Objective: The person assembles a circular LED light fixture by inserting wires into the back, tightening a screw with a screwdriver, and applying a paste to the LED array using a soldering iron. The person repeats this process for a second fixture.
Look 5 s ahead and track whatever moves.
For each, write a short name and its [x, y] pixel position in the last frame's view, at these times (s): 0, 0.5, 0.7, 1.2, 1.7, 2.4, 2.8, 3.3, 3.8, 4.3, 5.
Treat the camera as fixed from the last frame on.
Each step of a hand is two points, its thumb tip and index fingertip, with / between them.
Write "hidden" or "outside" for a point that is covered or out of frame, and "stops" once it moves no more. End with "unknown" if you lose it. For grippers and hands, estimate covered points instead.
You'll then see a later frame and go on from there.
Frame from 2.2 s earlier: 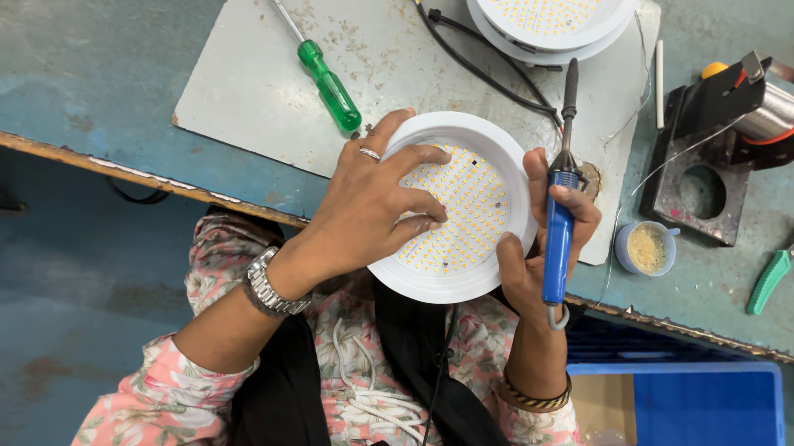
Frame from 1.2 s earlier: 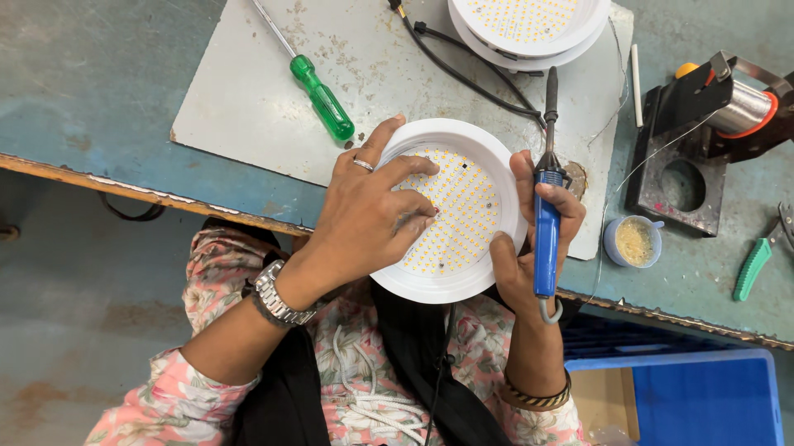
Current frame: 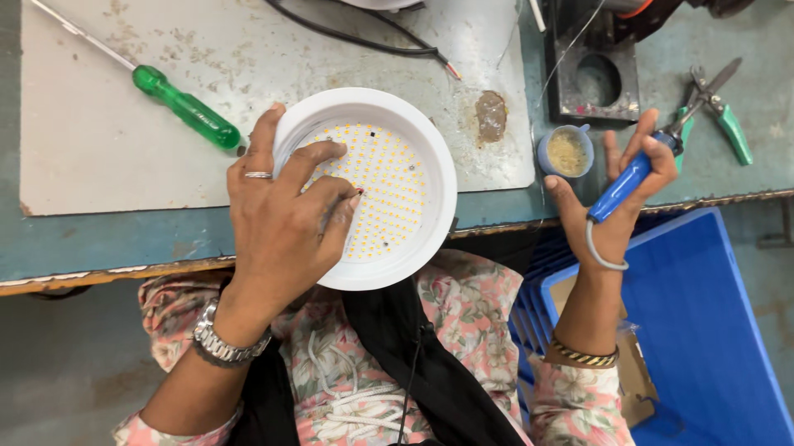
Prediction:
blue-handled soldering iron: [649, 157] [637, 147] [499, 132] [468, 144] [464, 162] [566, 148] [702, 150] [696, 165] [671, 171] [645, 36] [651, 41]
small blue cup of flux paste: [566, 152] [525, 176] [417, 174] [397, 171] [397, 178] [470, 162] [611, 136] [596, 142] stops
left hand: [347, 203]/[347, 196] [358, 192]/[359, 186] [357, 186]/[353, 184] [350, 182]/[346, 183] [354, 184]/[352, 182] [361, 190]/[356, 188] [365, 191]/[357, 192] [362, 195]/[357, 194] stops
right hand: [546, 177]/[636, 150] [505, 211]/[621, 170] [422, 207]/[470, 157] [404, 200]/[431, 174] [407, 205]/[429, 187] [466, 191]/[540, 165] [588, 157]/[693, 140] [624, 167]/[693, 159] [699, 163]/[686, 154] [638, 9]/[628, 22] [649, 18]/[639, 28]

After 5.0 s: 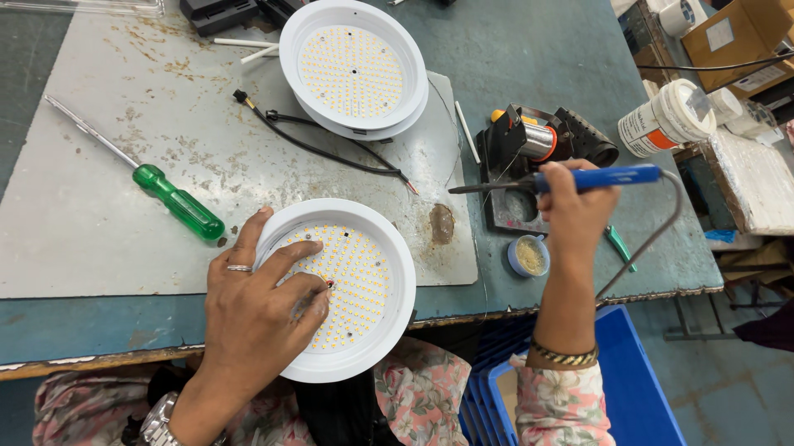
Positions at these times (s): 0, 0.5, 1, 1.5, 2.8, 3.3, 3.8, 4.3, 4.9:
blue-handled soldering iron: [556, 182] [581, 242] [507, 297] [477, 287] [464, 286] [461, 288] [483, 275] [438, 260] [453, 283]
left hand: [321, 296]/[320, 290] [320, 297]/[317, 290] [326, 291]/[320, 287] [328, 290]/[320, 289] [326, 288]/[317, 287] [328, 288]/[317, 286] [327, 291]/[318, 285] [293, 307]/[286, 274] [344, 387]/[326, 356]
right hand: [552, 167]/[547, 172] [597, 225]/[579, 238] [515, 282]/[516, 287] [475, 275]/[482, 281] [453, 271]/[465, 275] [453, 272]/[467, 270] [486, 263]/[499, 259] [415, 286]/[429, 267] [431, 305]/[449, 276]

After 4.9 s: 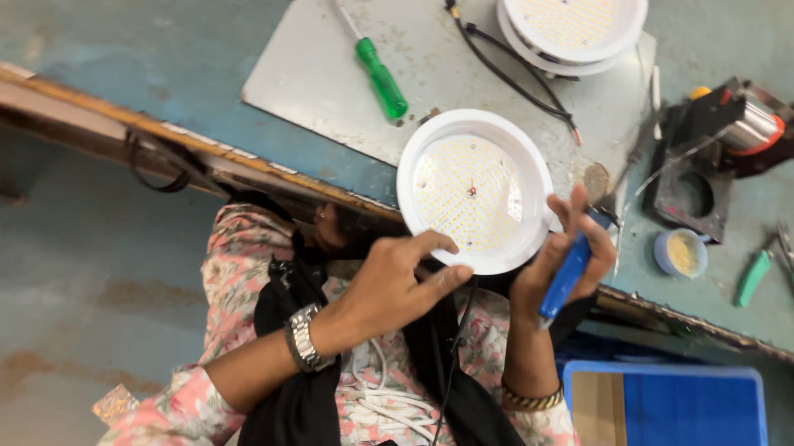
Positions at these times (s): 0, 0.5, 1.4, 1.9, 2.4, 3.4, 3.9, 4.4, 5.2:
blue-handled soldering iron: [593, 225] [575, 259] [586, 319] [612, 279] [564, 233] [558, 243] [557, 242] [560, 242] [538, 261]
round white LED fixture: [475, 191] [421, 58] hidden hidden hidden hidden hidden hidden hidden
round white LED fixture: hidden hidden [383, 66] [445, 134] [488, 182] [483, 176] [480, 172] [480, 173] [466, 174]
left hand: [461, 269]/[447, 245] outside [333, 65]/[347, 52] unknown
right hand: [562, 238]/[589, 220] [525, 280]/[567, 262] [471, 316]/[577, 342] [572, 287]/[613, 253] [495, 241]/[551, 232] [494, 240]/[541, 243] [493, 241]/[540, 241] [492, 242]/[543, 243] [459, 258]/[519, 261]

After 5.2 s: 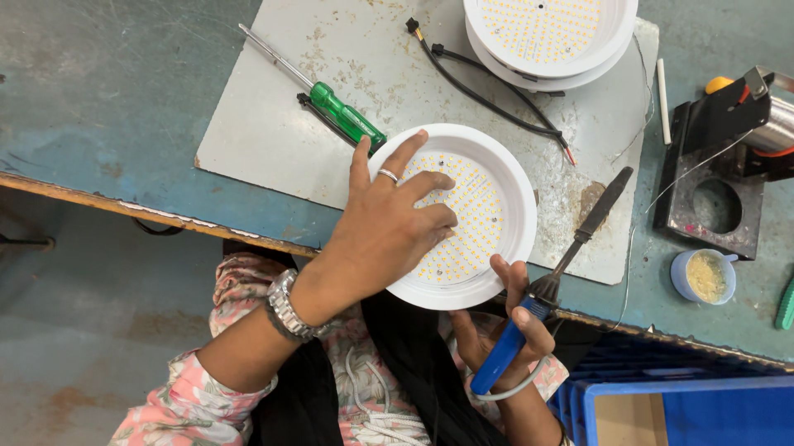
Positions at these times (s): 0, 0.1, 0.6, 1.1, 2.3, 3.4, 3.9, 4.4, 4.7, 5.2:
blue-handled soldering iron: [535, 308] [537, 307] [529, 309] [524, 310] [522, 314] outside outside [560, 214] [550, 213] [538, 225]
round white LED fixture: [445, 217] [446, 217] [449, 215] [447, 216] [444, 218] [416, 226] [433, 224] [437, 218] stops
small blue cup of flux paste: [703, 276] [703, 276] [703, 276] [703, 276] [703, 276] [703, 276] [686, 285] [472, 227] [457, 222] [441, 224]
left hand: [442, 232]/[442, 226] [441, 227]/[442, 224] [447, 223]/[438, 217] [436, 234]/[428, 230] [425, 232]/[422, 231] [404, 243]/[401, 239] [421, 235]/[416, 230] [425, 229]/[415, 228] [420, 223]/[413, 227] [421, 221]/[418, 219]
right hand: [449, 304]/[511, 314] [455, 301]/[514, 312] [454, 301]/[508, 316] [453, 303]/[507, 314] [449, 304]/[507, 317] [664, 300]/outside [634, 292]/outside [464, 258]/[526, 220] [459, 255]/[513, 222] [454, 258]/[500, 233]

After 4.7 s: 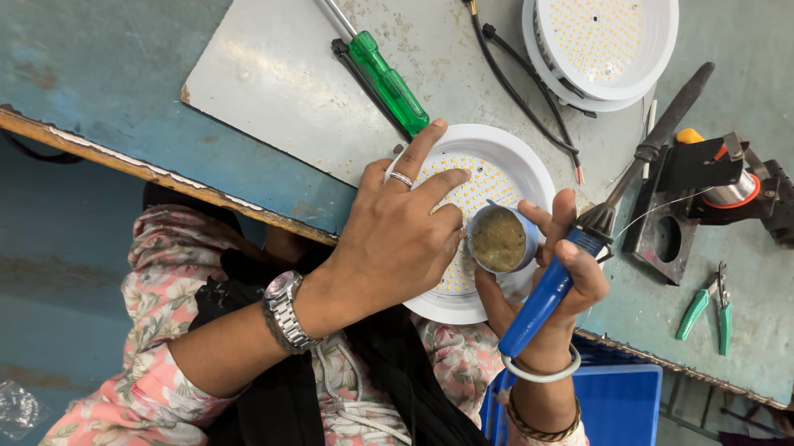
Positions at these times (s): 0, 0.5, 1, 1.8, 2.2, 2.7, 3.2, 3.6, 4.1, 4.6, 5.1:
blue-handled soldering iron: [583, 244] [570, 253] [563, 253] [672, 304] [701, 340] [697, 331] [709, 342] [639, 322] [610, 295] [602, 295] [634, 301]
small blue cup of flux paste: [501, 239] [495, 241] [490, 241] [585, 273] [638, 301] [641, 291] stops
right hand: [471, 260]/[558, 251] [466, 263]/[545, 259] [463, 263]/[537, 258] [535, 281]/[657, 311] [597, 309]/[695, 340] [618, 297]/[699, 325] [711, 382]/[729, 338] [659, 316]/[682, 302] [604, 276]/[608, 265] [592, 276]/[595, 266] [635, 287]/[636, 284]

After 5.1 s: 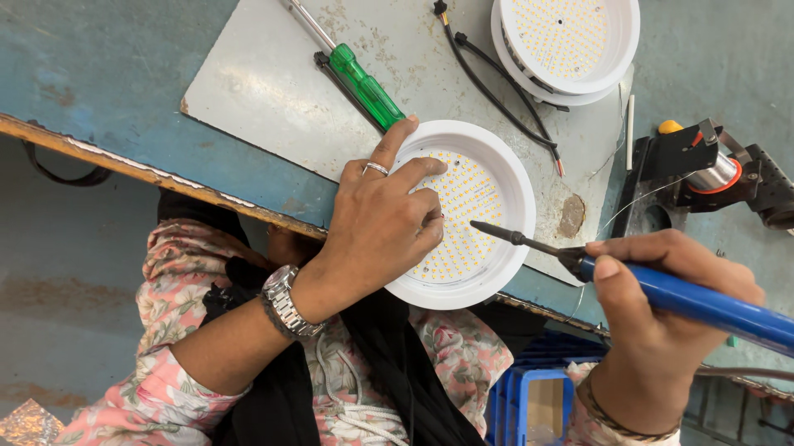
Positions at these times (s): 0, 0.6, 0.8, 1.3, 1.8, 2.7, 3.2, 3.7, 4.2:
blue-handled soldering iron: [608, 270] [713, 253] [717, 214] [710, 197] [752, 223] [596, 255] [612, 257] [593, 254] [620, 259]
round white LED fixture: [445, 214] [430, 221] [426, 221] [427, 220] [437, 216] [450, 209] stops
left hand: [432, 221]/[423, 222] [422, 224]/[423, 210] [419, 223]/[423, 210] [418, 223]/[424, 213] [427, 223]/[431, 213] stops
right hand: [606, 255]/[611, 255] [720, 235]/[709, 240] [716, 195]/[701, 200] [714, 179]/[698, 183] [769, 204]/[754, 213] [604, 234]/[605, 235] [619, 235]/[619, 244] [600, 230]/[602, 236] [631, 243]/[630, 250]

